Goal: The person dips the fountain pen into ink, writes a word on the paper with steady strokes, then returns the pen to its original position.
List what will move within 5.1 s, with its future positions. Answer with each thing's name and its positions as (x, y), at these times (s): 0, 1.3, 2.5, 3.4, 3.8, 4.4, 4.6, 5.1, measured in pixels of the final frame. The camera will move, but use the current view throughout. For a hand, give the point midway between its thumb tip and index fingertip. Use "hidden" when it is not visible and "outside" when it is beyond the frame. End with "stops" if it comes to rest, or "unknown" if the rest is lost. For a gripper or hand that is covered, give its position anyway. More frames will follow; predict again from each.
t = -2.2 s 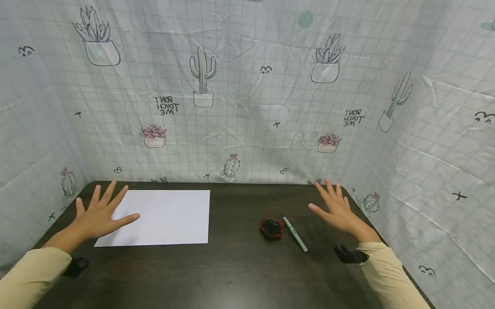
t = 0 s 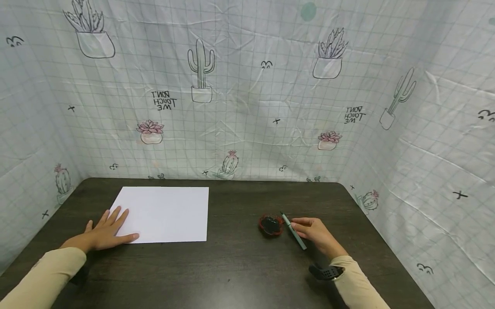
pale green fountain pen: (294, 232) (295, 225) (305, 208) (296, 215) (290, 214) (286, 212) (288, 212) (289, 216)
right hand: (299, 221) (299, 211) (300, 206) (289, 218) (285, 221) (283, 219) (284, 219) (286, 223)

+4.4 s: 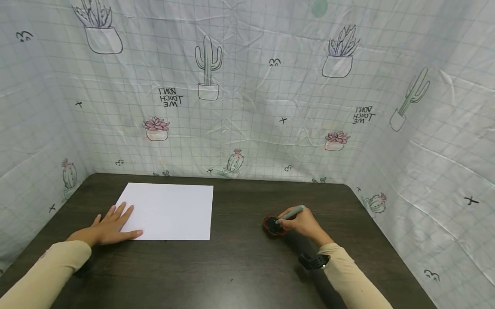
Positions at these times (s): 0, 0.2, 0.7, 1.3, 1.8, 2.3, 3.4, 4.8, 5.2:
pale green fountain pen: (291, 214) (293, 214) (294, 218) (290, 216) (294, 216) (292, 216) (256, 198) (185, 191) (182, 194)
right hand: (288, 221) (289, 220) (291, 225) (286, 221) (290, 221) (287, 221) (251, 201) (187, 194) (183, 197)

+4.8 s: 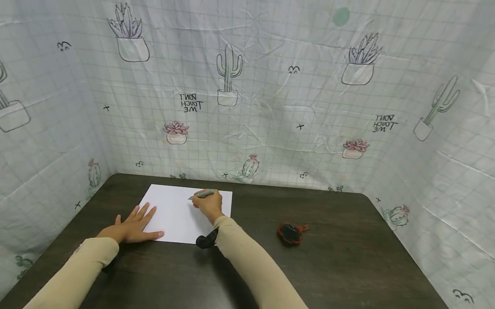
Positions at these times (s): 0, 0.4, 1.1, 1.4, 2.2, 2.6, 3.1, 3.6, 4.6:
pale green fountain pen: (202, 194) (198, 197) (197, 198) (197, 198) (199, 198) (205, 198) (210, 199) (214, 200) (211, 194)
right hand: (203, 197) (200, 199) (200, 201) (200, 201) (202, 201) (206, 202) (211, 203) (217, 203) (212, 196)

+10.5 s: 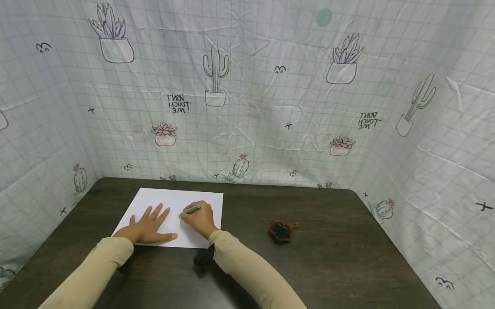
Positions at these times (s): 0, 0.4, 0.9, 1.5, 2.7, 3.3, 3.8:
right hand: (192, 213) (189, 216) (187, 212) (200, 207) (199, 211) (200, 215) (202, 217)

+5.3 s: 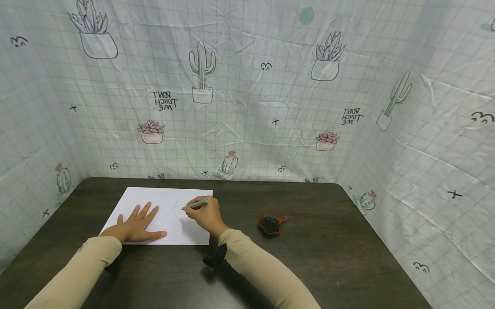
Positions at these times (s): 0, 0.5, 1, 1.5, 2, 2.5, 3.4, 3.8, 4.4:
pale green fountain pen: (196, 204) (213, 193) (265, 189) (301, 199) (309, 210) (305, 218) (296, 217) (295, 220) (294, 229)
right hand: (196, 208) (213, 194) (260, 189) (295, 197) (303, 208) (300, 208) (302, 204) (301, 212) (299, 224)

